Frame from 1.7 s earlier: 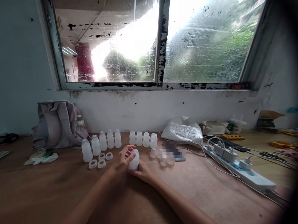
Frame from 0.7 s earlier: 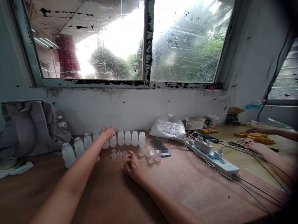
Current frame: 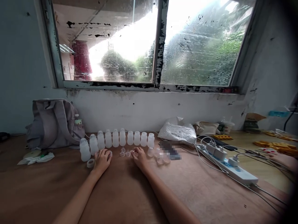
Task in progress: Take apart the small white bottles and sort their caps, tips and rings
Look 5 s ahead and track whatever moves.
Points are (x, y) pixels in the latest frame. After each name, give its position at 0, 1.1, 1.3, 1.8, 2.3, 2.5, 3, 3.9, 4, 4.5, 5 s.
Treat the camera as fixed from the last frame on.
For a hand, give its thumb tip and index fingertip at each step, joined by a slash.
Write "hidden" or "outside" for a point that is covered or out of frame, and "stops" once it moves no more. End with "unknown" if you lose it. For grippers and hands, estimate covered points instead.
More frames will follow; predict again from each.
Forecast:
small white bottle: (130, 138) (130, 138) (130, 138) (130, 138) (130, 138) (130, 138) (130, 138) (129, 141) (131, 144) (131, 156) (127, 163)
white screw ring: (108, 156) (119, 162) (120, 160) (122, 157) (123, 158) (123, 158) (122, 158) (119, 158) stops
clear silicone tip: (133, 153) (125, 158) (123, 158) (123, 156) (124, 157) (124, 156) (123, 157) (120, 156) (120, 156) (118, 158) hidden
left hand: (111, 155)/(111, 154) (123, 162)/(123, 159) (119, 156)/(120, 158) (119, 154)/(122, 154) (122, 157)/(124, 156) (121, 155)/(122, 156) (122, 156)/(121, 157) (120, 153)/(120, 156) (119, 153)/(119, 157) stops
right hand: (132, 153)/(131, 151) (129, 160)/(125, 156) (127, 160)/(121, 155) (125, 156)/(125, 155) (127, 159)/(127, 157) (126, 158)/(126, 156) (125, 158)/(123, 157) (130, 140)/(130, 138) (133, 143)/(132, 140) (130, 161)/(133, 147) (125, 170)/(124, 158)

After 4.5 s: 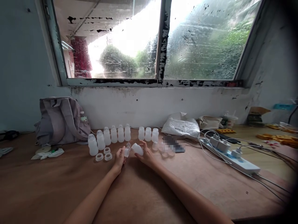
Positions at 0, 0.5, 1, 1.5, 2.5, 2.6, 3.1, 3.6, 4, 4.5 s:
small white bottle: (138, 149) (134, 157) (137, 155) (138, 155) (138, 154) (138, 154) (137, 155) (134, 163) (132, 157) (124, 154)
white screw ring: (127, 152) (127, 153) (129, 151) (131, 151) (131, 151) (131, 150) (130, 152) (129, 158) (129, 149) (122, 146)
clear silicone tip: (126, 151) hidden hidden hidden hidden hidden hidden hidden (127, 144) (121, 141)
left hand: (125, 147)/(125, 153) (126, 147)/(126, 152) (127, 148)/(126, 147) (128, 148)/(127, 146) (129, 149)/(127, 147) (129, 149)/(128, 148) (130, 148)/(130, 147) (131, 151)/(130, 152) (131, 149)/(132, 146) (121, 144)/(125, 146)
right hand: (137, 154)/(139, 142) (133, 162)/(131, 151) (136, 160)/(133, 151) (137, 160)/(135, 150) (136, 159)/(135, 149) (136, 160)/(134, 150) (134, 159)/(135, 151) (131, 161)/(133, 156) (130, 159)/(133, 151) (156, 143)/(154, 139)

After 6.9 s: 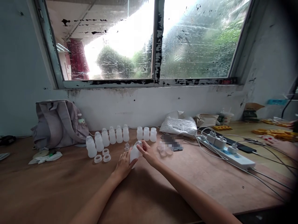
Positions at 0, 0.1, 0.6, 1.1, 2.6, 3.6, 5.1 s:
small white bottle: (135, 155) (134, 154) (137, 145) (133, 134) stops
white screw ring: (137, 147) (136, 147) (137, 138) (133, 129) stops
white screw ring: (107, 158) (107, 158) (107, 158) (107, 158) (124, 152) (127, 156) (130, 152)
clear silicone tip: (131, 148) (131, 148) (131, 148) (131, 148) (130, 152) (128, 155) (131, 151)
clear plastic cap: (139, 144) (137, 144) (137, 135) (133, 126) stops
left hand: (136, 159)/(133, 149) (136, 161)/(132, 151) (136, 164)/(132, 153) (135, 163)/(133, 153) (127, 153)/(124, 146) (126, 153)/(127, 155) (128, 153)/(127, 151)
right hand: (138, 147)/(138, 145) (135, 153)/(135, 148) (138, 150)/(139, 146) (135, 140)/(134, 138) (130, 157)/(130, 155) (131, 159)/(126, 153) (135, 151)/(134, 148)

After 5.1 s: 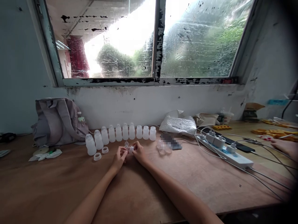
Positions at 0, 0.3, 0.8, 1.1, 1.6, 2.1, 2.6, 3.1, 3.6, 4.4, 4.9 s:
small white bottle: (139, 132) (139, 132) (139, 132) (139, 132) (140, 143) (133, 153) (134, 153) (135, 154) (135, 154) (135, 156) (138, 163)
white screw ring: (129, 151) (128, 153) (123, 148) (123, 149) (124, 149) (127, 151) (128, 151) (129, 152) (129, 153) (130, 154) (131, 155)
clear silicone tip: (130, 150) (129, 152) (124, 148) (124, 148) (124, 148) hidden hidden hidden hidden (126, 150) (126, 148)
left hand: (127, 151)/(127, 150) (128, 151)/(127, 151) (122, 147)/(121, 149) (121, 147)/(121, 149) (122, 147)/(122, 149) (127, 150)/(125, 151) (128, 151)/(126, 150) stops
right hand: (134, 150)/(133, 147) (132, 152)/(130, 150) (141, 135)/(141, 127) (139, 132)/(139, 130) (139, 145)/(141, 136) (133, 157)/(132, 148) (134, 158)/(133, 148) (135, 159)/(134, 148) (135, 160)/(133, 149) (131, 160)/(133, 151) (133, 153)/(132, 153)

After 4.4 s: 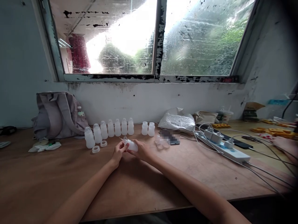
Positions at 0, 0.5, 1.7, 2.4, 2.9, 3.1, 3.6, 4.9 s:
small white bottle: (132, 146) (134, 152) (129, 148) (130, 147) (132, 149) (129, 151) (130, 154) (130, 143)
white screw ring: (127, 144) (127, 143) (132, 139) (136, 141) (138, 143) (137, 147) (138, 149) (130, 136)
clear silicone tip: (124, 141) (123, 138) (134, 135) (139, 137) (142, 141) hidden hidden hidden
clear plastic cap: (158, 141) (158, 141) (158, 136) (144, 133) (142, 141) (140, 146) (141, 149) (130, 132)
left hand: (128, 144)/(129, 143) (127, 142)/(129, 143) (129, 144)/(132, 144) (129, 145)/(129, 143) (130, 146)/(131, 145) (126, 145)/(128, 148) (122, 147)/(127, 152) (131, 152)/(128, 141)
right hand: (129, 150)/(130, 143) (130, 144)/(129, 144) (159, 140)/(160, 137) (147, 128)/(145, 129) (142, 134)/(142, 140) (140, 139)/(141, 146) (142, 141)/(142, 148) (131, 151)/(131, 141)

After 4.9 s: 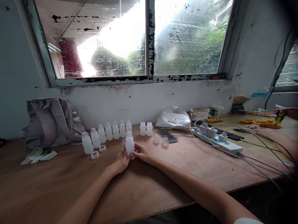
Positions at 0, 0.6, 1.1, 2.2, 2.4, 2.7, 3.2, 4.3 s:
small white bottle: (130, 146) (137, 129) (136, 128) stops
white screw ring: (129, 138) (137, 125) (136, 124) (135, 124) (135, 124) (135, 124) (135, 124) hidden
white screw ring: (102, 148) (102, 148) (102, 148) (113, 148) (112, 148) (114, 147) (119, 149) (122, 150)
clear plastic cap: (129, 134) (137, 123) (136, 121) (135, 121) (135, 121) (135, 121) (135, 121) hidden
left hand: (132, 155)/(128, 143) (118, 150)/(115, 142) (113, 149)/(109, 144) (116, 149)/(119, 147) (114, 149)/(113, 144) (116, 148)/(114, 143) (121, 150)/(120, 145) (119, 144)/(121, 145)
right hand: (132, 153)/(130, 143) (138, 135)/(140, 133) (135, 134)/(139, 131) (133, 135)/(138, 133) (133, 136)/(137, 133) (123, 146)/(124, 143) (126, 148)/(122, 148) (125, 150)/(123, 146)

